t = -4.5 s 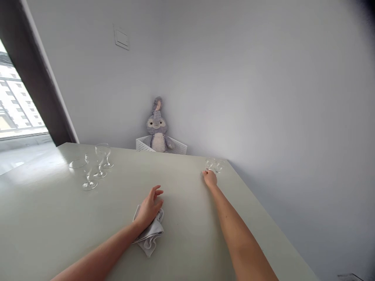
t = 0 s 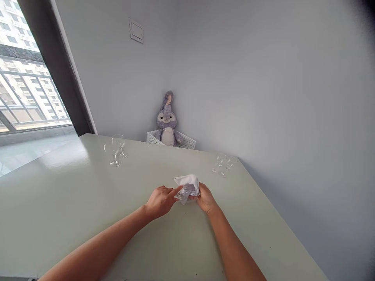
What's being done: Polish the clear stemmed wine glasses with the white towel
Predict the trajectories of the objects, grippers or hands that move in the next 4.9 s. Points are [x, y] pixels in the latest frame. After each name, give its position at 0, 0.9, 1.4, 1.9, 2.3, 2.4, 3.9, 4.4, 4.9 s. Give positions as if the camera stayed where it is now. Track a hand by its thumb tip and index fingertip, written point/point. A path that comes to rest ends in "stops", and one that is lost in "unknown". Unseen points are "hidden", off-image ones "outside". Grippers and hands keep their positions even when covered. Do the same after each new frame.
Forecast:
white towel: [187, 187] [168, 207] [171, 191] [180, 189] [182, 194] [176, 201] [164, 212] [154, 208] [159, 199]
clear stemmed wine glass: [182, 194] [170, 185] [161, 180] [166, 181] [167, 191] [168, 193] [210, 167] stops
left hand: [177, 198]/[181, 188] [173, 184]/[175, 178] [167, 178]/[166, 180] [175, 187]/[165, 174] unknown
right hand: [192, 181]/[187, 184] [176, 189]/[171, 194] [168, 202]/[164, 193] [176, 190]/[173, 186] [177, 193]/[171, 192] [172, 197]/[165, 200] [207, 173]/[209, 171] [163, 202]/[164, 197] [162, 207]/[162, 209]

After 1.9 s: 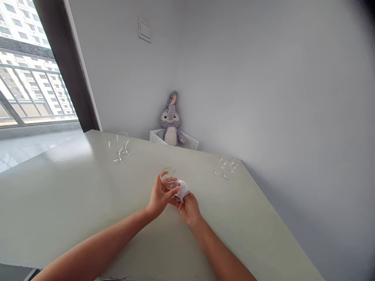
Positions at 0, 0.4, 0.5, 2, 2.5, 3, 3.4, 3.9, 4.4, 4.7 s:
white towel: [182, 190] [185, 194] [178, 201] [166, 212] [156, 207] [161, 198] [191, 192] [178, 198] [178, 199] [182, 194]
clear stemmed wine glass: [170, 181] [171, 191] [171, 194] [213, 168] stops
clear stemmed wine glass: [117, 151] [117, 151] [117, 151] [117, 151] [117, 151] [119, 154] [167, 175] [173, 194] [173, 199] [175, 192]
right hand: [179, 190]/[176, 187] [180, 193]/[174, 192] [175, 197]/[168, 199] [209, 174]/[211, 172] [165, 202]/[166, 197] [164, 207]/[164, 209] [204, 182]/[198, 181] [178, 197]/[174, 199] [181, 202]/[176, 198] [183, 200]/[179, 195]

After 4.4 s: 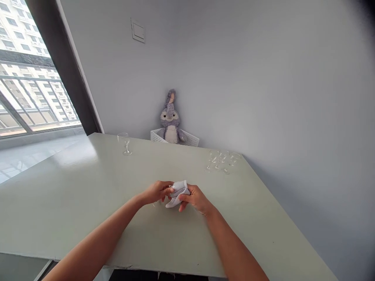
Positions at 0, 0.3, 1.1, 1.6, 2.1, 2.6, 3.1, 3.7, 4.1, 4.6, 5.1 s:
white towel: [178, 193] [181, 188] [181, 184] [187, 172] [185, 188] [174, 188] [179, 177] [173, 195] [177, 213] stops
clear stemmed wine glass: [173, 193] [175, 187] [175, 187] [171, 176] [182, 186] [180, 176] [160, 175] [165, 184] [165, 177] [216, 167] [213, 165]
left hand: [174, 192]/[177, 190] [172, 191]/[175, 185] [171, 193]/[170, 196] [165, 183]/[165, 185] [178, 192]/[181, 181] [175, 185]/[177, 175] [161, 170]/[164, 175] [176, 189]/[167, 174] [173, 184]/[172, 175] [177, 199]/[181, 186] [178, 199]/[181, 188]
right hand: [180, 195]/[175, 192] [182, 194]/[178, 189] [181, 199]/[179, 196] [187, 187]/[182, 177] [194, 175]/[187, 180] [181, 184]/[176, 186] [183, 185]/[181, 183] [178, 183]/[170, 189] [176, 188]/[177, 181] [213, 176]/[211, 177] [211, 172]/[210, 174]

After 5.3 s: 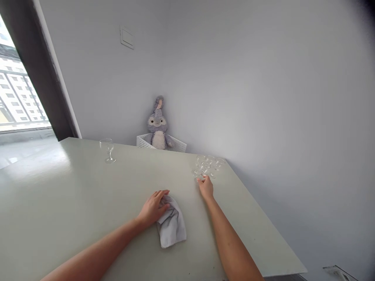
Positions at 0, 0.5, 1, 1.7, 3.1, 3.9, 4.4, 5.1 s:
white towel: [171, 223] [160, 225] [175, 207] [181, 201] [178, 204] [179, 197] [174, 193] [176, 197]
clear stemmed wine glass: [108, 151] [108, 151] [119, 154] [167, 188] [168, 203] [177, 204] [174, 187] [157, 186]
left hand: [166, 203]/[168, 193] [121, 165]/[107, 163] [127, 156]/[121, 154] [161, 192]/[165, 184] [167, 205]/[162, 214] [173, 210]/[173, 199] [168, 197]/[167, 181] [162, 184]/[159, 182]
right hand: [200, 179]/[202, 178] [167, 201]/[172, 206] [179, 188]/[179, 192] [174, 202]/[170, 192] [180, 208]/[173, 208] [180, 191]/[177, 196] [181, 191]/[171, 187] [179, 190]/[173, 194]

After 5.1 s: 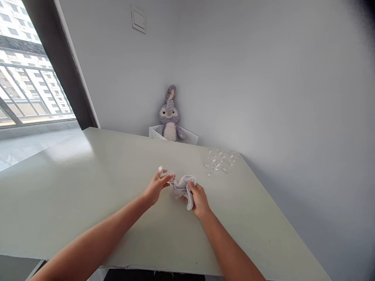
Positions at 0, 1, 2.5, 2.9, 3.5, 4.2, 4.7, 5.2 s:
white towel: [185, 189] [171, 213] [171, 213] [167, 207] [160, 193] [174, 170] [126, 147] [18, 172]
clear stemmed wine glass: [167, 176] [162, 173] [221, 166] stops
left hand: [172, 175]/[169, 172] [171, 178]/[161, 163] [174, 188]/[181, 184] [160, 190]/[173, 186] [169, 161]/[175, 154] [181, 182]/[183, 171] [137, 154]/[136, 148] [56, 165]/[43, 162]
right hand: [188, 182]/[183, 185] [178, 191]/[175, 194] [221, 173]/[220, 174] [192, 192]/[190, 194] [178, 196]/[177, 194] [172, 208]/[169, 212] stops

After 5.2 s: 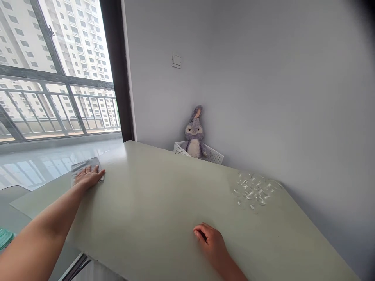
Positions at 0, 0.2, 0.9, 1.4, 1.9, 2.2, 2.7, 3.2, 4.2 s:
white towel: [86, 171] [92, 176] [185, 223] [192, 202] [210, 180] [207, 199] [269, 253] [301, 269] [210, 257]
left hand: [106, 168]/[99, 165] [111, 175]/[103, 170] [194, 244]/[197, 220] [177, 191]/[176, 184] [174, 186]/[173, 181] [175, 187]/[174, 182] [177, 188]/[175, 183] [178, 189]/[177, 184] [232, 203]/[230, 192]
right hand: [197, 230]/[194, 236] [196, 232]/[193, 238] [205, 225]/[199, 223] [184, 204]/[191, 192] [207, 170]/[212, 172] [201, 194]/[205, 190] [264, 248]/[257, 231] [288, 253]/[289, 240] [198, 237]/[198, 239]

